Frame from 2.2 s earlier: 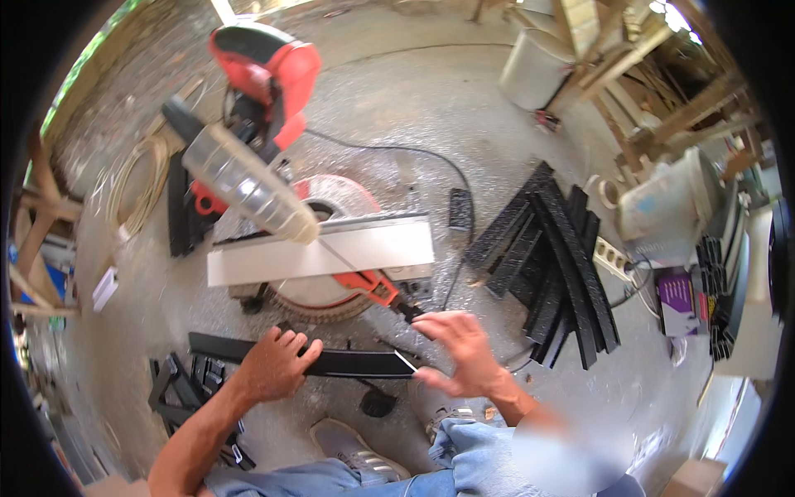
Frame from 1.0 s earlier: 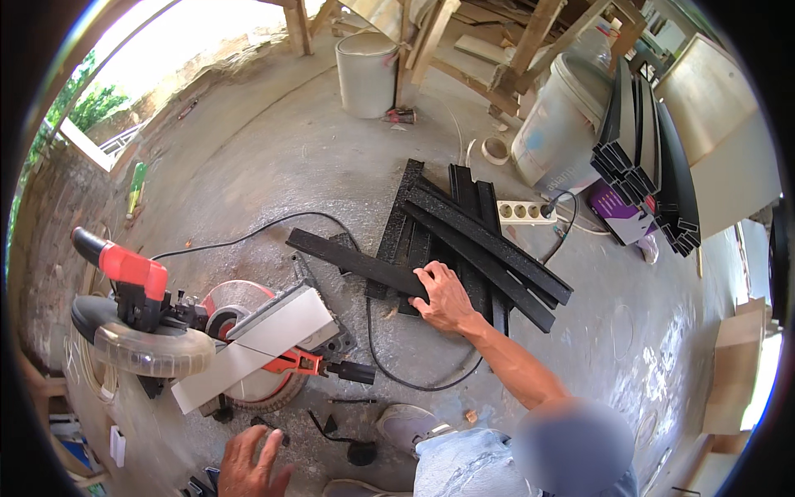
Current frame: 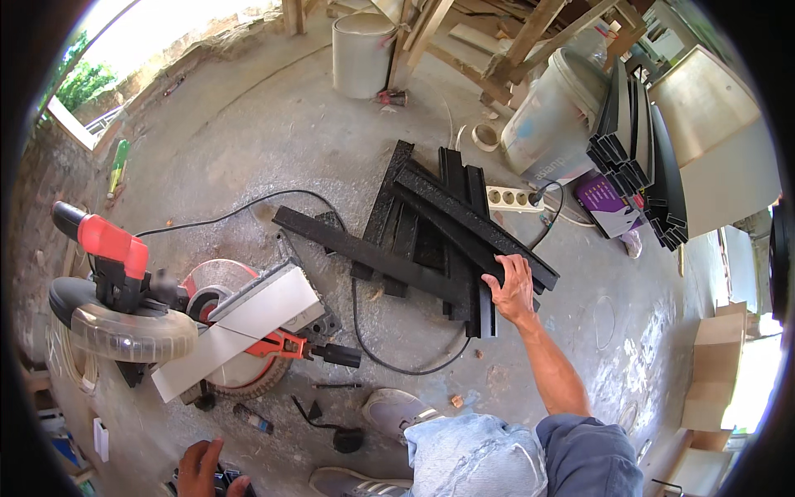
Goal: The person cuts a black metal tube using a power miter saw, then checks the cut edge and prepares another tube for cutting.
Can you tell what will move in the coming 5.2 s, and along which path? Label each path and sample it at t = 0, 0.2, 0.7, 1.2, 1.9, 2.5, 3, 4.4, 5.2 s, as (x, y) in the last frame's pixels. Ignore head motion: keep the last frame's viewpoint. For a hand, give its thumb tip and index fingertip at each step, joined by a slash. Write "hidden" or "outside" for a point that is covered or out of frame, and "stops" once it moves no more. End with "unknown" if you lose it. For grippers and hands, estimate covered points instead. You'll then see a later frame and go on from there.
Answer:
black metal tube: (462, 236) (453, 230) (331, 247) (218, 407) (187, 368) (187, 361) (187, 361) (181, 359) (180, 365)
left hand: (237, 484)/(219, 442) (248, 490)/(212, 448) (226, 481)/(204, 446) (166, 430)/(171, 421) (148, 395)/(154, 392) (153, 387)/(162, 393) (152, 385)/(160, 390) (190, 367)/(163, 357) (219, 354)/(208, 338)
right hand: (485, 278)/(498, 258) (483, 271)/(496, 255) (457, 341)/(447, 288) (255, 413)/(223, 388) (234, 370)/(213, 354) (232, 360)/(210, 346) (231, 362)/(211, 347) (232, 357)/(213, 343) (40, 187)/(60, 149)

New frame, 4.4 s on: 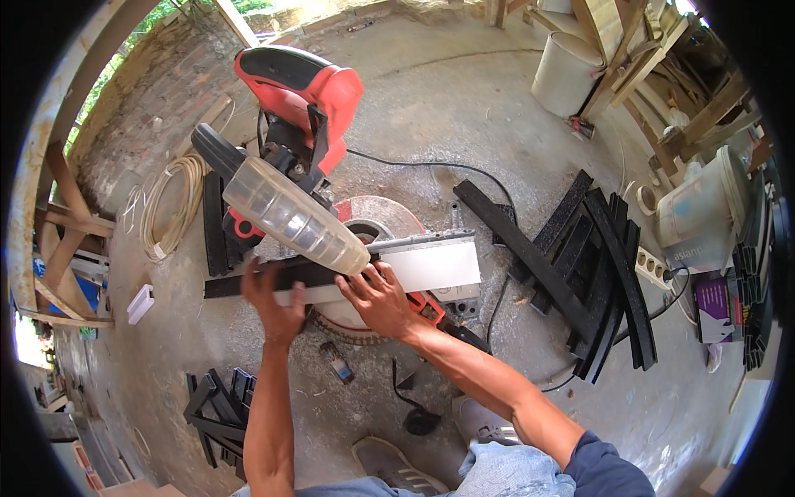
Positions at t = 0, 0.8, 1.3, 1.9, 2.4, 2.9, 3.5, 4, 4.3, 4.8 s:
red and black miter saw: (286, 174) (286, 174) (296, 193) (333, 238) (331, 235) (327, 234) (321, 235) stops
left hand: (298, 287)/(275, 264) (339, 288)/(334, 268) (344, 286)/(338, 265) (351, 279)/(345, 259) (349, 277)/(342, 257) (346, 273)/(341, 260) (351, 275)/(345, 259) (351, 276)/(345, 260) (346, 273)/(346, 260) (343, 272)/(343, 260)
right hand: (354, 296)/(343, 275) outside (323, 91)/(308, 45) (416, 145)/(403, 83) (414, 139)/(401, 78) (407, 130)/(392, 73) (392, 123)/(381, 68) unknown

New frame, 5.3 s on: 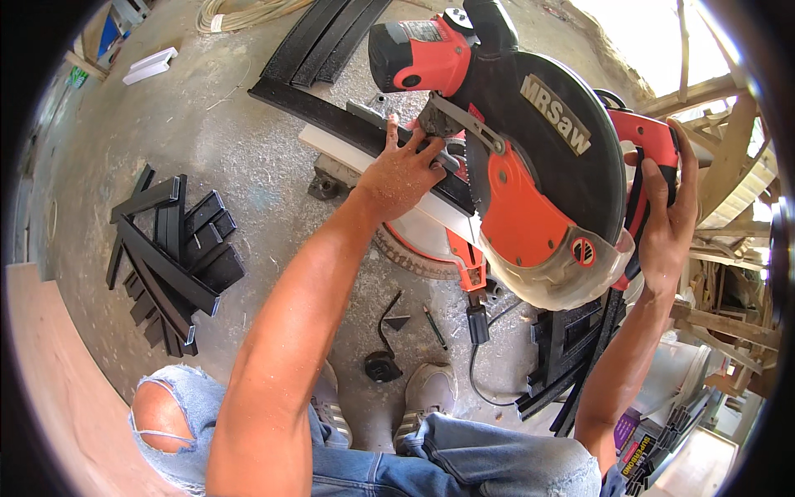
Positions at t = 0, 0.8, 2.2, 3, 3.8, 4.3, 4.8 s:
black metal tube: (355, 130) (355, 130) (323, 115) (323, 113) (313, 113) (312, 110) (319, 114)
red and black miter saw: (534, 155) (529, 168) (552, 183) (538, 138) (522, 125) (515, 119) (511, 116)
left hand: (424, 179)/(429, 172) (422, 190)/(432, 168) (361, 161)/(379, 148) (355, 170)/(372, 154) (351, 169)/(370, 153) (352, 165)/(373, 152) (356, 169)/(380, 153)
right hand: (652, 158)/(667, 124) (646, 185)/(668, 149) (623, 144)/(625, 99) (600, 81)/(594, 46) (594, 54)/(584, 29) (589, 41)/(576, 20) (585, 34)/(570, 15)

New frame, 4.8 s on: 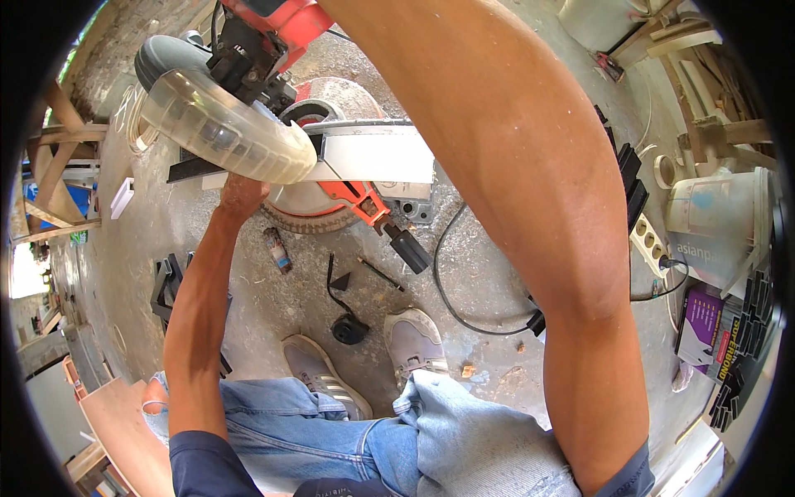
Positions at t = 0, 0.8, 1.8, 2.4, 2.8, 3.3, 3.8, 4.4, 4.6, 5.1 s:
black metal tube: (206, 166) (208, 166) (202, 168) (196, 171) (191, 168) (232, 160) stops
red and black miter saw: (232, 87) (235, 85) (232, 87) (232, 89) (248, 99) (268, 109) (337, 80) (336, 80) stops
left hand: (262, 179)/(270, 156) (265, 176)/(272, 158) (262, 183)/(270, 163) (263, 186)/(270, 164) (276, 172)/(280, 154) (303, 168)/(301, 146) (299, 160)/(300, 158) stops
right hand: (183, 12)/(186, 4) (184, 5)/(189, 3) outside outside (222, 0)/(224, 1) (304, 15)/outside outside unknown

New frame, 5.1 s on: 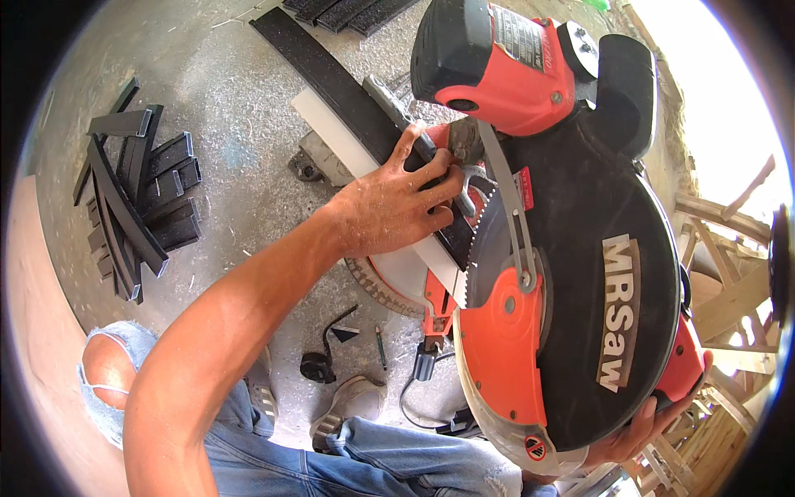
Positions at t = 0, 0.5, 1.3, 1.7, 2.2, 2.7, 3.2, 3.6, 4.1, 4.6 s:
red and black miter saw: (569, 263) (569, 260) (562, 261) (547, 261) (574, 257) (576, 240) (579, 233) (573, 234) (573, 236) (575, 244)
left hand: (424, 218)/(428, 209) (426, 219)/(433, 206) (429, 218)/(436, 205) (426, 210)/(441, 201) stops
right hand: (666, 395)/(703, 358) (666, 395)/(704, 353) (664, 393)/(699, 357) (647, 369)/(697, 332) (732, 329)/(701, 267) (737, 303)/(700, 247) (740, 292)/(703, 242) (731, 305)/(700, 253) (733, 312)/(703, 257) (733, 315)/(702, 260)

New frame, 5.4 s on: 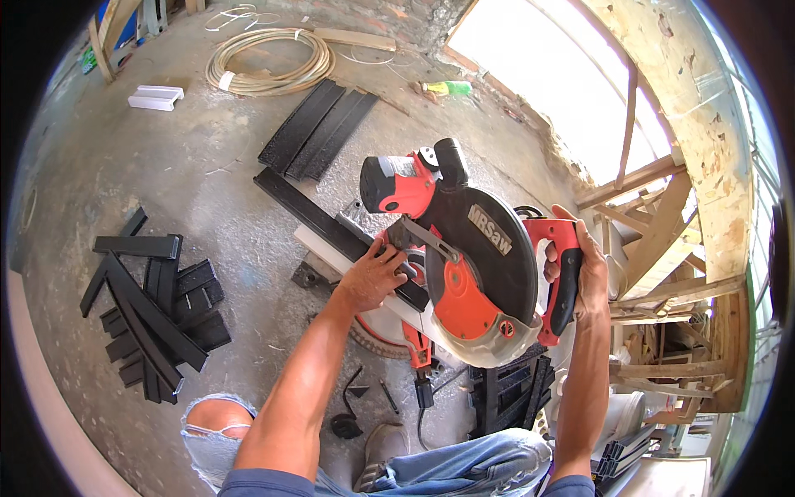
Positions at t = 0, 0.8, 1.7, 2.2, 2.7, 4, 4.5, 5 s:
red and black miter saw: (477, 252) (479, 254) (480, 258) (479, 260) (479, 262) (478, 267) stops
right hand: (584, 220)/(554, 213) (584, 221)/(553, 216) (585, 228)/(554, 220) (584, 232)/(555, 223) (585, 237)/(556, 227) (585, 252)/(556, 239) unknown

